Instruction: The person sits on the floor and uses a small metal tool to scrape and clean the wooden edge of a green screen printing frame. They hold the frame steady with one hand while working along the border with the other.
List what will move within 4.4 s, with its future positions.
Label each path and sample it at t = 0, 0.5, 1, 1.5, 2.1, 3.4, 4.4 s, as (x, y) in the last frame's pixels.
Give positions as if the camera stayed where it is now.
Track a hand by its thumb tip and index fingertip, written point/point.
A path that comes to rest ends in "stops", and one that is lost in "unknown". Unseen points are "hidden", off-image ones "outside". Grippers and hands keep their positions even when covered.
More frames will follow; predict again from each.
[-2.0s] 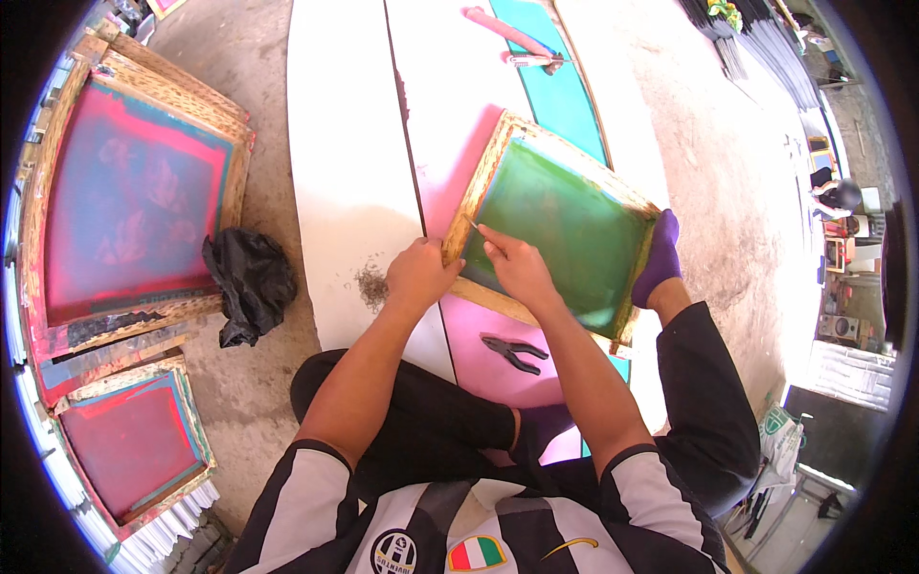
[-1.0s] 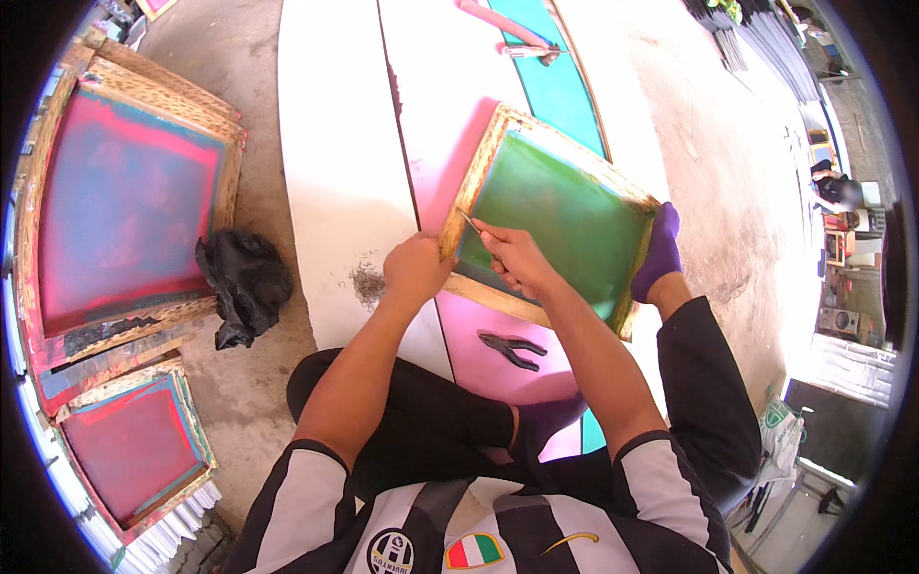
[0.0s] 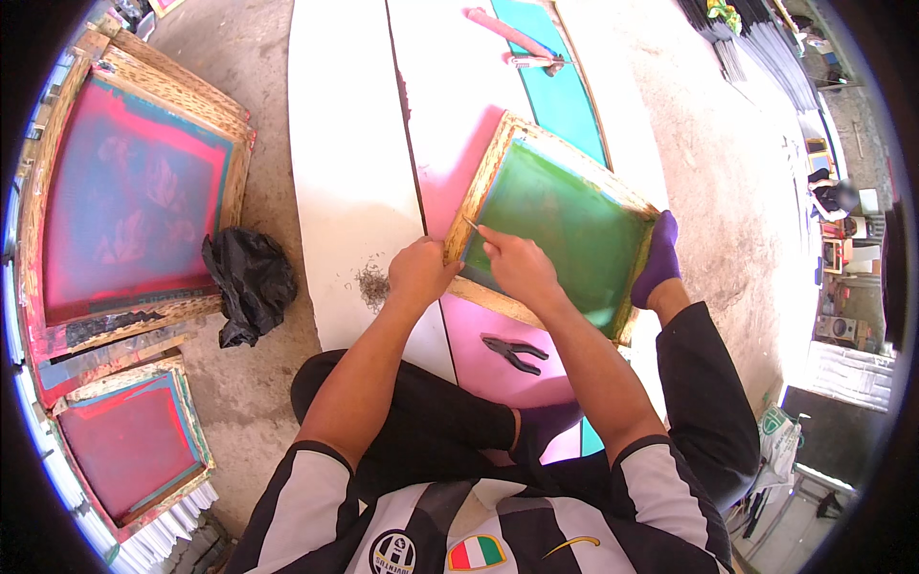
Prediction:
small metal screwdriver: (475, 227) (479, 228) (480, 229) (482, 233) (478, 233) (485, 245) (480, 219)
right hand: (490, 246)/(486, 232) (487, 248)/(484, 224) (493, 234)/(489, 209) (495, 237)/(483, 227) (490, 252)/(486, 236) (490, 240)/(475, 234) (491, 241)/(487, 223)

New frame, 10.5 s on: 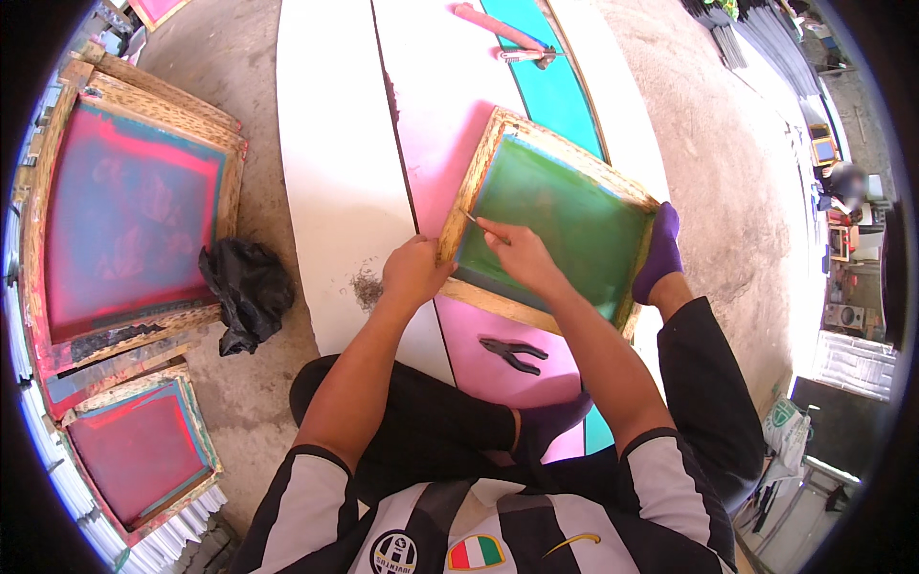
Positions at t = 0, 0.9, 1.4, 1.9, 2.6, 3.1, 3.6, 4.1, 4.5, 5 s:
small metal screwdriver: (477, 222) (471, 220) (471, 225) (478, 237) (464, 265) (460, 280) (456, 280) (465, 289) stops
left hand: (452, 267)/(440, 250) (450, 265)/(440, 252) (448, 269)/(438, 254) (452, 267)/(435, 257) (445, 276)/(432, 266) (434, 281)/(420, 278) (424, 281)/(421, 281) (416, 280)/(421, 280) (419, 282)/(420, 282) (425, 280)/(422, 281)
right hand: (488, 234)/(480, 221) (484, 248)/(478, 229) (482, 241)/(476, 224) (487, 228)/(470, 229) (478, 287)/(472, 268) (474, 304)/(467, 281) (474, 304)/(468, 284) (466, 303)/(459, 288) (471, 297)/(463, 286) (472, 307)/(468, 284)

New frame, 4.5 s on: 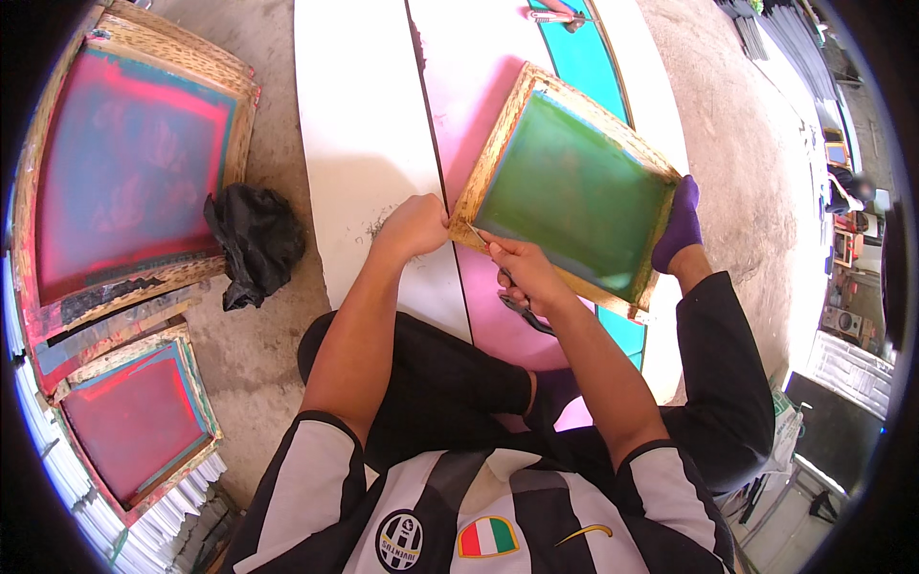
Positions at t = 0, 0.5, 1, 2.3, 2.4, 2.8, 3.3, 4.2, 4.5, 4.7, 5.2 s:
small metal screwdriver: (485, 238) (485, 240) (485, 230) (491, 215) (491, 216) (491, 214) (496, 222) (488, 221) (492, 222) (503, 225) (492, 242)
left hand: (438, 235)/(439, 235) (445, 232)/(441, 233) (443, 231)/(440, 232) (439, 230)/(435, 235) (440, 230)/(435, 235) (440, 231)/(436, 235) (450, 244)/(445, 240) (454, 246)/(443, 236) stops
right hand: (492, 252)/(483, 240) (494, 262)/(490, 239) (499, 258)/(493, 234) (512, 223)/(497, 214) (512, 221)/(497, 213) (509, 215)/(492, 210) (509, 223)/(501, 217) (495, 224)/(506, 214) (500, 221)/(508, 210) (513, 233)/(512, 220) (508, 273)/(499, 243)

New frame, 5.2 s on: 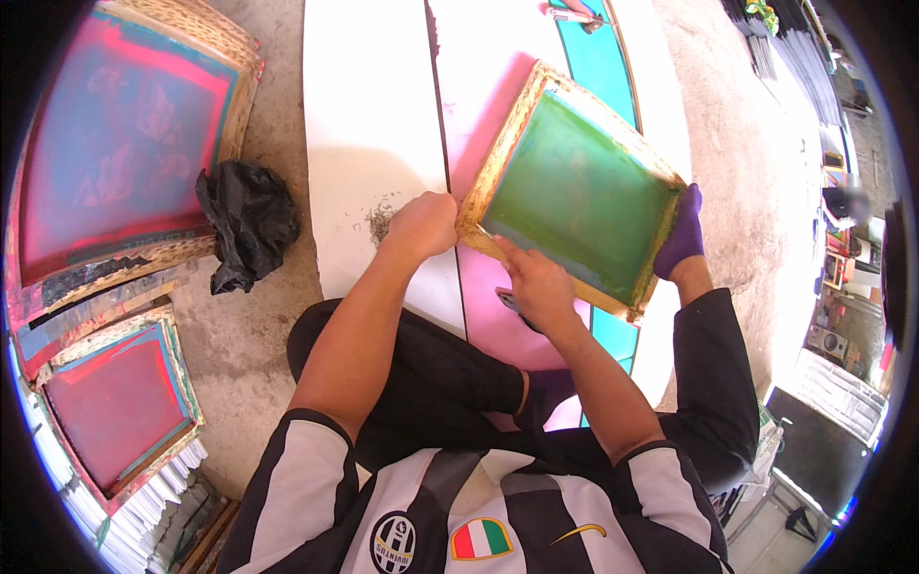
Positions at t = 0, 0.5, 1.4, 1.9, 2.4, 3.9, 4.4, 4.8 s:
right hand: (506, 270)/(500, 240) (505, 271)/(497, 239) (500, 262)/(492, 241) (513, 265)/(503, 237) (499, 263)/(495, 235) (508, 261)/(502, 233) (506, 257)/(502, 233) (503, 245)/(500, 219)

